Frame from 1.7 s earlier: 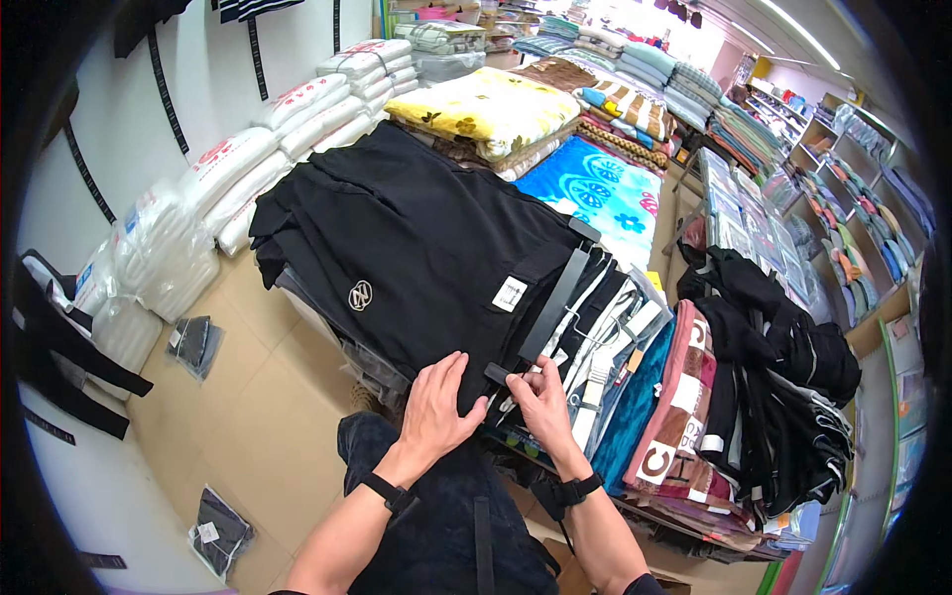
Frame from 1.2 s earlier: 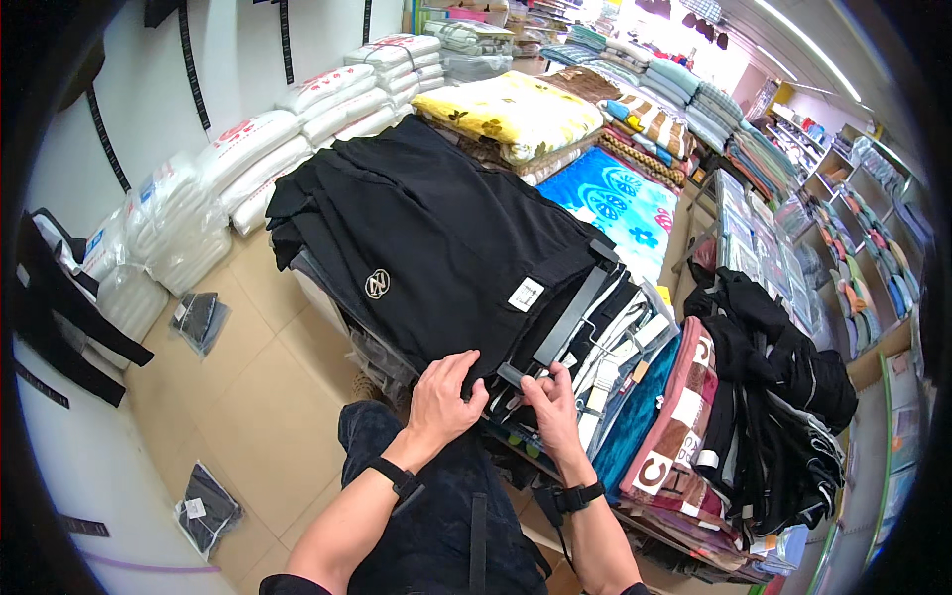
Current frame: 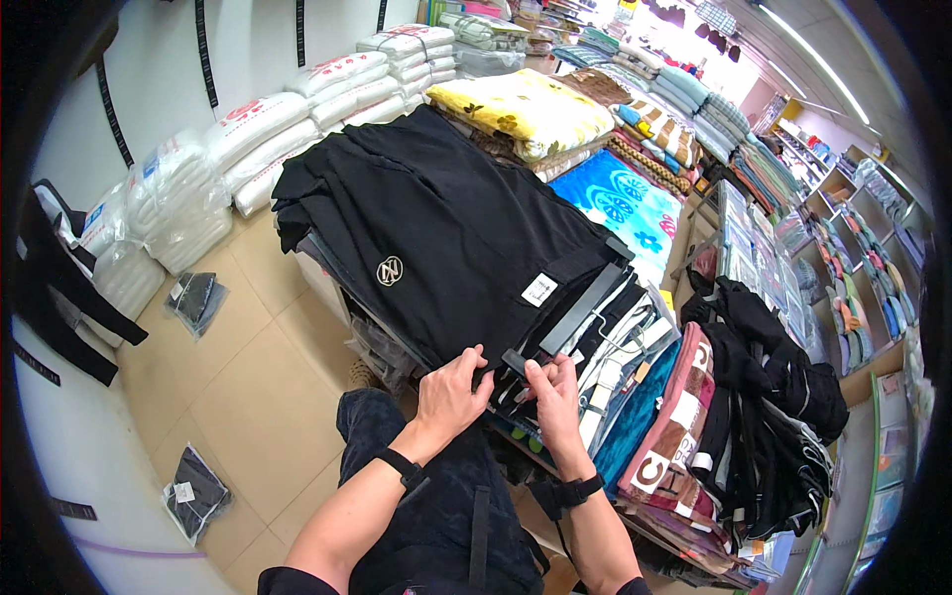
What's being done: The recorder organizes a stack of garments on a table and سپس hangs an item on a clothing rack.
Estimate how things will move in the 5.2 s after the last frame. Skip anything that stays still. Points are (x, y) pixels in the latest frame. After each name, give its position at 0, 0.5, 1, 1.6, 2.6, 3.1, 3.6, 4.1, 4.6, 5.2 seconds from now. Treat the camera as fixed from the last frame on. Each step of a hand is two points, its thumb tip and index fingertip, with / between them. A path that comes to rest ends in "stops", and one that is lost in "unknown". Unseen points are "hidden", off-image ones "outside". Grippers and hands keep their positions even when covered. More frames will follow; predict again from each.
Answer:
gray clip hanger: (582, 308) (569, 300) (572, 307) (569, 312) (560, 317) stops
black pants with round logo: (449, 242) (447, 242) (451, 244) (460, 237) (470, 236) (480, 234) (477, 230) (471, 231) (470, 229) (464, 225)
left hand: (488, 374)/(479, 356) (489, 379)/(484, 368) (491, 384)/(485, 361) (483, 385)/(478, 348) (483, 388)/(472, 374) (493, 348)/(478, 316) (566, 290)/(570, 263) (562, 280)/(558, 258) (582, 314)/(556, 256) (577, 314)/(555, 255)
right hand: (530, 361)/(543, 351) (514, 357)/(532, 350) (514, 361)/(528, 358) (505, 367)/(522, 382) (498, 373)/(516, 384) (494, 375)/(512, 389) (493, 378)/(510, 392) stops

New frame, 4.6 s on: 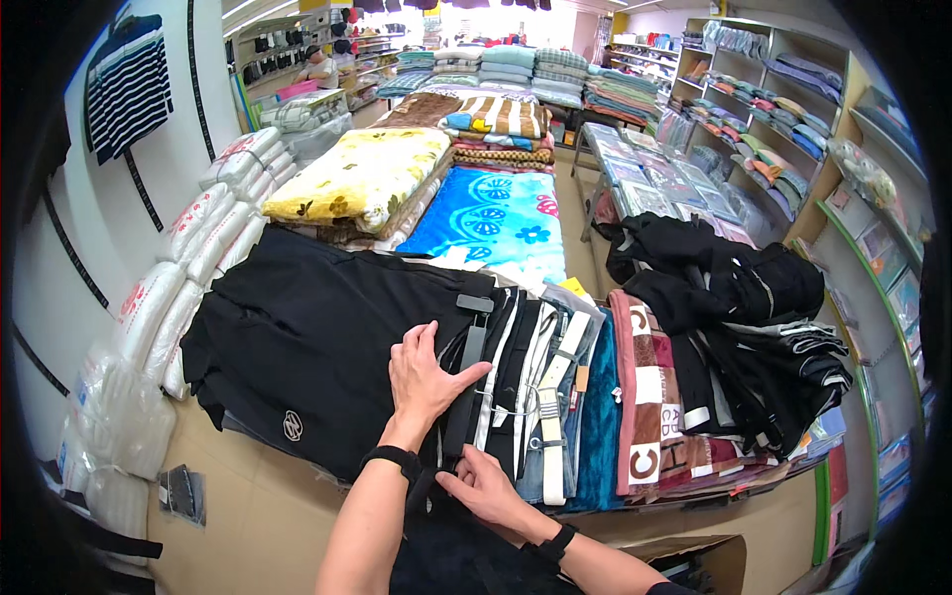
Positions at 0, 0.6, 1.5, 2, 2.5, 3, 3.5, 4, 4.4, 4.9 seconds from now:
left hand: (484, 367)/(431, 324) (480, 369)/(430, 323) (477, 366)/(431, 324) (479, 365)/(431, 325) (452, 348)/(433, 326) (436, 339)/(426, 326) (437, 338)/(427, 326) (445, 343)/(433, 326) (449, 350)/(437, 325) (473, 371)/(439, 327)
right hand: (437, 475)/(467, 475) (439, 476)/(460, 472) (484, 313)/(483, 329) (481, 305)/(486, 320) (481, 301)/(489, 308) (490, 294)/(491, 302) (500, 294)/(506, 307) (503, 296)/(512, 309) (477, 288)/(485, 299) (477, 293)/(485, 308)

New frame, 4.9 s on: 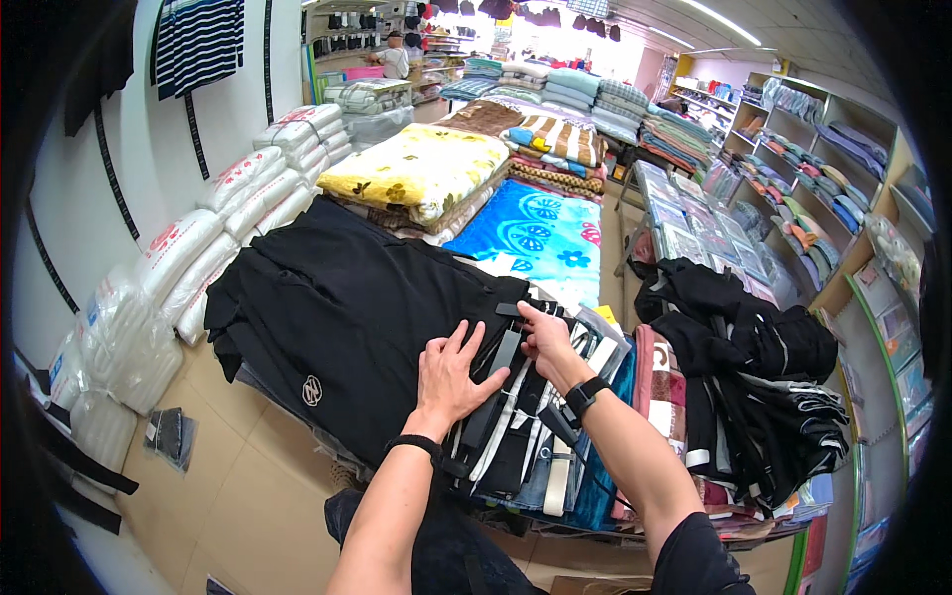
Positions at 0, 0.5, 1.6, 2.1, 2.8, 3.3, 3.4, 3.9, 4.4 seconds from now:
left hand: (502, 372)/(478, 325) (506, 402)/(465, 328) (495, 399)/(464, 333) stops
right hand: (519, 300)/(523, 316) (522, 304)/(523, 321) (572, 380)/(598, 373) unknown

